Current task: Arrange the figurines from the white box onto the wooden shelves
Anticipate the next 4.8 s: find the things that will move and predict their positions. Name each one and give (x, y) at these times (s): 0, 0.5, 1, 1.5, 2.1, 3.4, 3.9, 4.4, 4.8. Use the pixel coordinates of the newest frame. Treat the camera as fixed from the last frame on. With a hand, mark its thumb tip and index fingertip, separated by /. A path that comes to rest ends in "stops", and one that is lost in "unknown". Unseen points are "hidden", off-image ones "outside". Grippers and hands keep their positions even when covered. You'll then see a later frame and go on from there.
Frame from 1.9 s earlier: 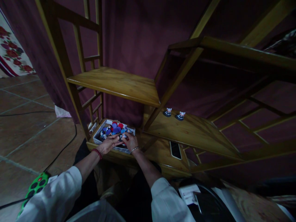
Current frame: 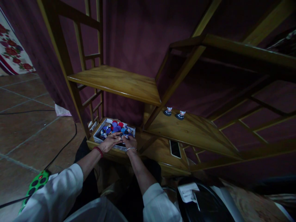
right hand: (124, 136)/(123, 138) (123, 137)/(123, 135) (123, 137)/(122, 134) (123, 137)/(123, 132) (124, 137)/(125, 132) (123, 140)/(122, 135) (124, 139)/(123, 135) (123, 139)/(122, 133) (123, 141)/(125, 134)

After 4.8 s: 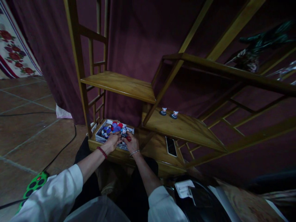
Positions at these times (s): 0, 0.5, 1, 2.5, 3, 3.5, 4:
white cat figurine on dark round base: (124, 133) (126, 135) (130, 138) (159, 144) (173, 144) (185, 138) (194, 133)
left hand: (123, 136)/(122, 134) (124, 138)/(123, 135) (127, 141)/(128, 137) (159, 148)/(157, 145) (173, 147)/(172, 144) (185, 142)/(188, 141) (193, 139)/(195, 138)
right hand: (123, 138)/(125, 132) (124, 140)/(126, 134) (129, 144)/(129, 138) (157, 152)/(157, 142) (172, 151)/(171, 143) (185, 146)/(184, 138) (193, 139)/(192, 133)

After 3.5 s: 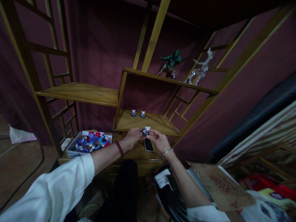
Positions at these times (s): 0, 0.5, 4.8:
white cat figurine on dark round base: (146, 131) (153, 125) (154, 116)
left hand: (146, 134)/(147, 132) (153, 131)/(153, 129) (156, 120)/(154, 121)
right hand: (146, 137)/(147, 131) (154, 130)/(154, 126) (154, 120)/(154, 117)

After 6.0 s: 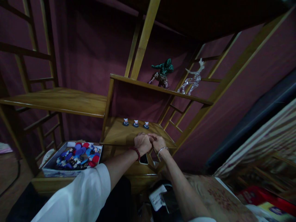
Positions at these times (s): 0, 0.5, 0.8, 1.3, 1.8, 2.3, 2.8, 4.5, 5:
left hand: (149, 140)/(148, 140) (143, 148)/(144, 147) (136, 154)/(138, 154) (116, 165)/(120, 164) (92, 171)/(94, 170) (77, 167)/(80, 167) (69, 164)/(69, 166) (68, 162)/(74, 159) unknown
right hand: (149, 138)/(147, 136) (146, 146)/(142, 144) (140, 153)/(135, 149) (123, 165)/(116, 160) (99, 170)/(91, 168) (86, 165)/(79, 166) (81, 165)/(76, 165) (84, 157)/(82, 157) (85, 157)/(82, 158)

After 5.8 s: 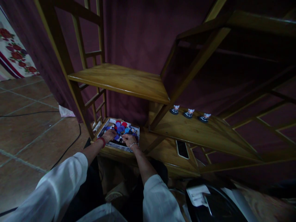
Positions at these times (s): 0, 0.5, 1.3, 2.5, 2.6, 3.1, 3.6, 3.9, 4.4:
right hand: (123, 139)/(121, 137) (123, 139)/(121, 136) (124, 138)/(122, 135) (129, 136)/(125, 134) (129, 136)/(125, 134) (129, 136)/(126, 135) (129, 140)/(127, 140) (128, 145)/(126, 142) (129, 145)/(126, 144)

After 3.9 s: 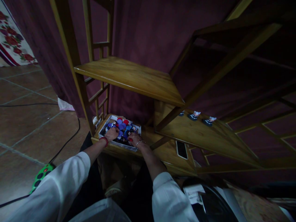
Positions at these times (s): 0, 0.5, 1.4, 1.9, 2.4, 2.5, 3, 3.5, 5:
right hand: (130, 143)/(127, 140) (130, 143)/(127, 142) (129, 140)/(127, 137) (130, 137)/(127, 134) (129, 137)/(127, 137) (128, 137)/(127, 138) (129, 137)/(128, 137) (132, 134)/(130, 135) (133, 131)/(132, 128)

